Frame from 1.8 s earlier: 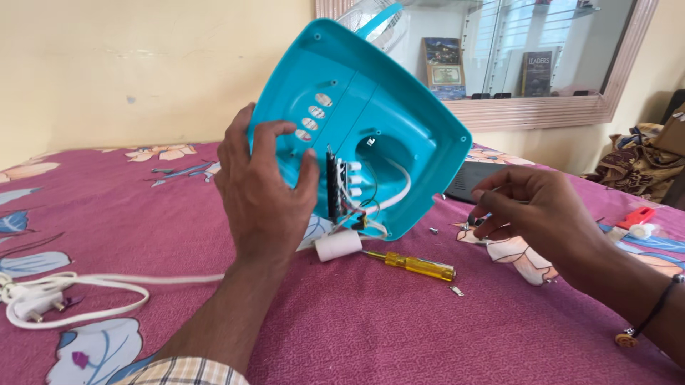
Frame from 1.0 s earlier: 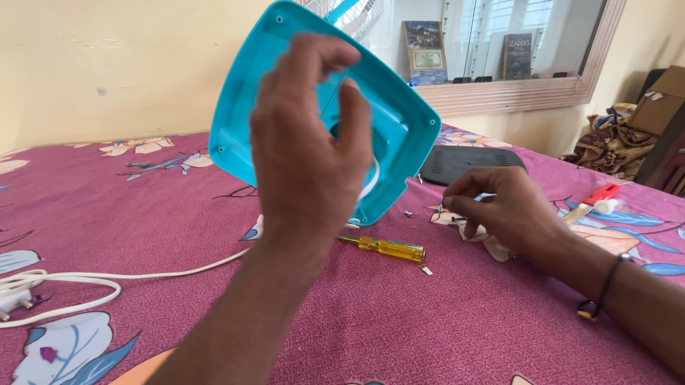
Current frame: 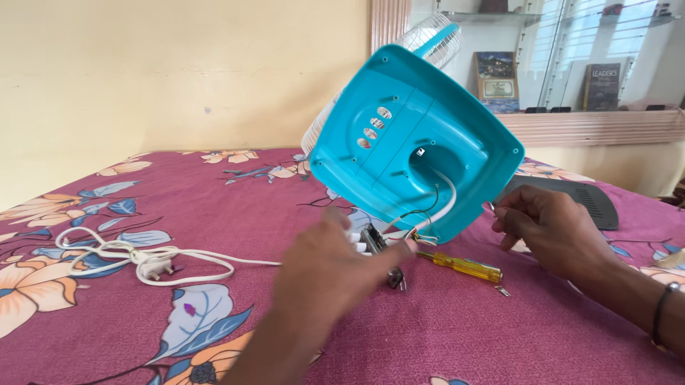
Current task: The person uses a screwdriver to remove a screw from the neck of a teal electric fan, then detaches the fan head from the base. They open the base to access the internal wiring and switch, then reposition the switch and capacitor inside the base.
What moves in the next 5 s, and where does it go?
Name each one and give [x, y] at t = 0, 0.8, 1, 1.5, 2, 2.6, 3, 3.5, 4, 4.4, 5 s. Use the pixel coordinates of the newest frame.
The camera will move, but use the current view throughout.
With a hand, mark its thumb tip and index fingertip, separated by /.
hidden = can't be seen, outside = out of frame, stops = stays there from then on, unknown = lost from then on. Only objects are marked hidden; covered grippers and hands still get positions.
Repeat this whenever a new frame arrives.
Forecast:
black push-button switch: [382, 255] [364, 108] [390, 115] [404, 133] [390, 131] [384, 130] [384, 125] [355, 121] [383, 124] [375, 130] [377, 129]
white cylindrical capacitor: hidden [377, 201] [387, 206] [408, 227] [387, 220] [382, 212] [379, 219] [360, 214] [384, 225] [380, 223] [373, 217]
small silver screw: [492, 205] [486, 107] [443, 105] [437, 128] hidden hidden hidden hidden [417, 117] hidden hidden
left hand: [412, 251]/[343, 232] [381, 135]/[347, 76] [399, 144]/[390, 115] [386, 147]/[386, 134] [378, 147]/[355, 126] [322, 145]/[304, 116] [400, 128]/[378, 97] [363, 117]/[352, 104] [357, 129]/[356, 131] [350, 142]/[328, 141] [373, 148]/[349, 109]
right hand: [499, 212]/[501, 218] [484, 119]/[481, 107] [440, 116]/[439, 103] [432, 137]/[420, 145] [419, 115]/[416, 118] [411, 109]/[410, 110] [410, 114]/[403, 116] [412, 141]/[409, 143] [420, 123]/[417, 128] [405, 111]/[403, 115] [403, 108]/[402, 108]

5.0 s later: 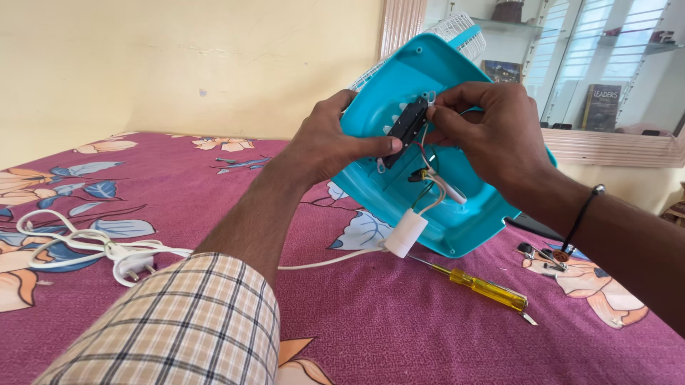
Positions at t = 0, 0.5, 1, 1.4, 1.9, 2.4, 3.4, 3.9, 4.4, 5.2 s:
teal electric fan: [439, 144] [440, 144] [437, 143] [445, 145] [451, 147] stops
small silver screw: hidden hidden hidden [459, 93] [447, 99] [440, 103] hidden hidden hidden [444, 94]
left hand: [395, 151]/[369, 106] [394, 141]/[372, 107] [415, 124]/[381, 98] [423, 127]/[388, 94] [434, 133]/[393, 104] [434, 133]/[396, 106] [436, 132]/[394, 108] [436, 133]/[395, 112] [436, 133]/[394, 112] [430, 125]/[382, 84]
right hand: [433, 111]/[431, 111] [428, 109]/[430, 110] [427, 110]/[426, 113] [462, 102]/[469, 85] [454, 99]/[454, 101] [446, 101]/[450, 101] [441, 92]/[458, 130] [444, 106]/[449, 98] [438, 96]/[456, 100] [579, 208]/[575, 206]

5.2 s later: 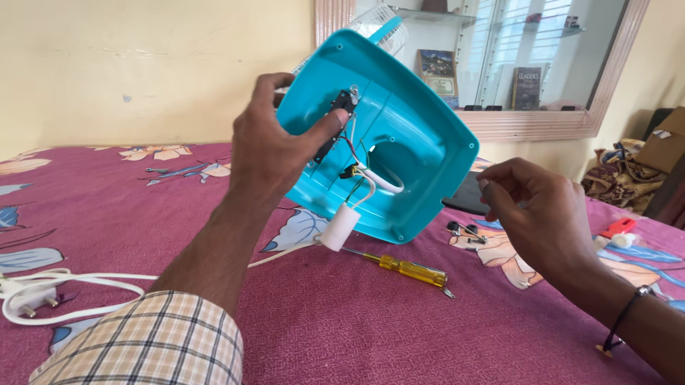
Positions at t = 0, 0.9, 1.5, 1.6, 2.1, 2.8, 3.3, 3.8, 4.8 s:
teal electric fan: [371, 136] [357, 134] stops
left hand: [341, 120]/[293, 82] [490, 233]/[493, 214] [461, 238]/[462, 232] [462, 238]/[463, 231] [460, 208]/[460, 204] [487, 250]/[480, 230] [476, 249]/[480, 246] [475, 253]/[475, 248] [471, 122]/[474, 136]
right hand: [487, 186]/[486, 184] [512, 201]/[509, 205] [501, 210]/[497, 212] [496, 208]/[493, 210] [486, 189]/[480, 189] [554, 189]/[548, 194] [542, 193]/[539, 196] [534, 193]/[530, 194] [492, 128]/[476, 134]

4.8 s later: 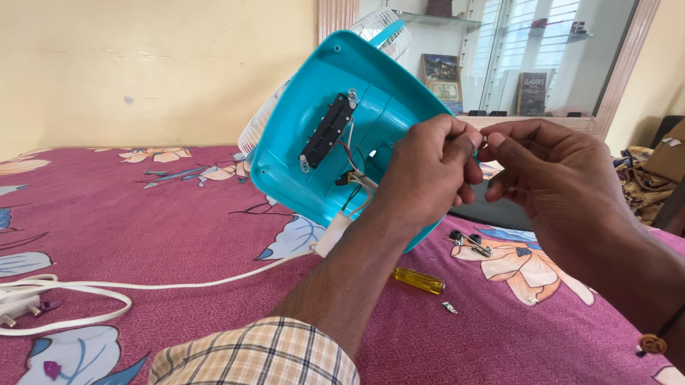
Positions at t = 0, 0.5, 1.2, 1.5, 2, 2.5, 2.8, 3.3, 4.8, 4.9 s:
small silver screw: [483, 141] [458, 140] [429, 155] [416, 155] [363, 158] [317, 168] [309, 168] stops
left hand: [477, 133]/[479, 147] [458, 131]/[458, 148] [296, 33]/[274, 32] [279, 103]/[270, 114] [303, 178]/[292, 144] [310, 182]/[294, 143] [310, 181]/[293, 144] [310, 180]/[296, 144] [310, 179]/[296, 146] [302, 175]/[294, 145]
right hand: [499, 139]/[481, 145] [468, 142]/[464, 145] [436, 162]/[434, 161] [416, 164]/[415, 160] [365, 168]/[367, 163] [322, 178]/[328, 161] [312, 180]/[319, 167] [311, 179]/[318, 166] [309, 183]/[312, 168] [311, 185]/[314, 171]

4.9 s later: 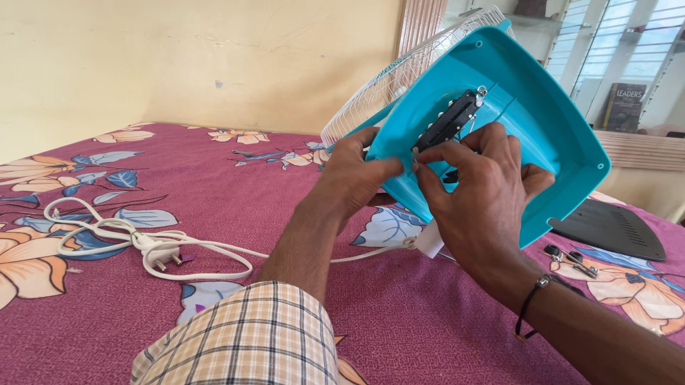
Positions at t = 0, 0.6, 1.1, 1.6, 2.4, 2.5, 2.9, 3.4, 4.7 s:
left hand: [407, 167]/[394, 136] [414, 147]/[395, 138] [414, 146]/[395, 137] [409, 148]/[391, 136] stops
right hand: [417, 177]/[422, 164] [412, 164]/[424, 163] [409, 163]/[422, 158] [402, 166]/[429, 159] [406, 178]/[429, 156] [412, 179]/[433, 154] [417, 172]/[411, 161] [417, 174]/[427, 155] [415, 170]/[411, 159]

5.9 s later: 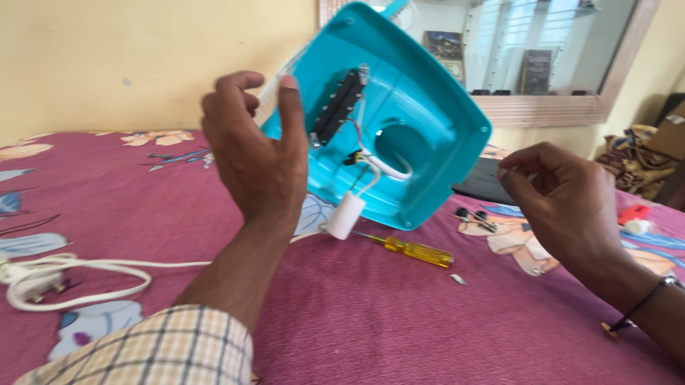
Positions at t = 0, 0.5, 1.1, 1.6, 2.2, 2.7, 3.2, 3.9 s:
white cylindrical capacitor: [345, 215] [345, 215] [345, 215] [345, 215] [349, 203] [379, 178] [375, 183] [375, 171]
left hand: [292, 83]/[262, 86] [287, 111]/[273, 93] [227, 147]/[229, 148] [296, 77]/[294, 105] [361, 220]/[334, 204] [382, 163]/[387, 173] [375, 168]/[385, 176] [382, 186]/[373, 176]
right hand: [511, 176]/[509, 170] [454, 211]/[461, 223] [414, 261]/[411, 245] [420, 238]/[416, 226] [396, 177]/[392, 179] [410, 175]/[405, 177] [401, 198]/[393, 195] [392, 179]/[382, 184]

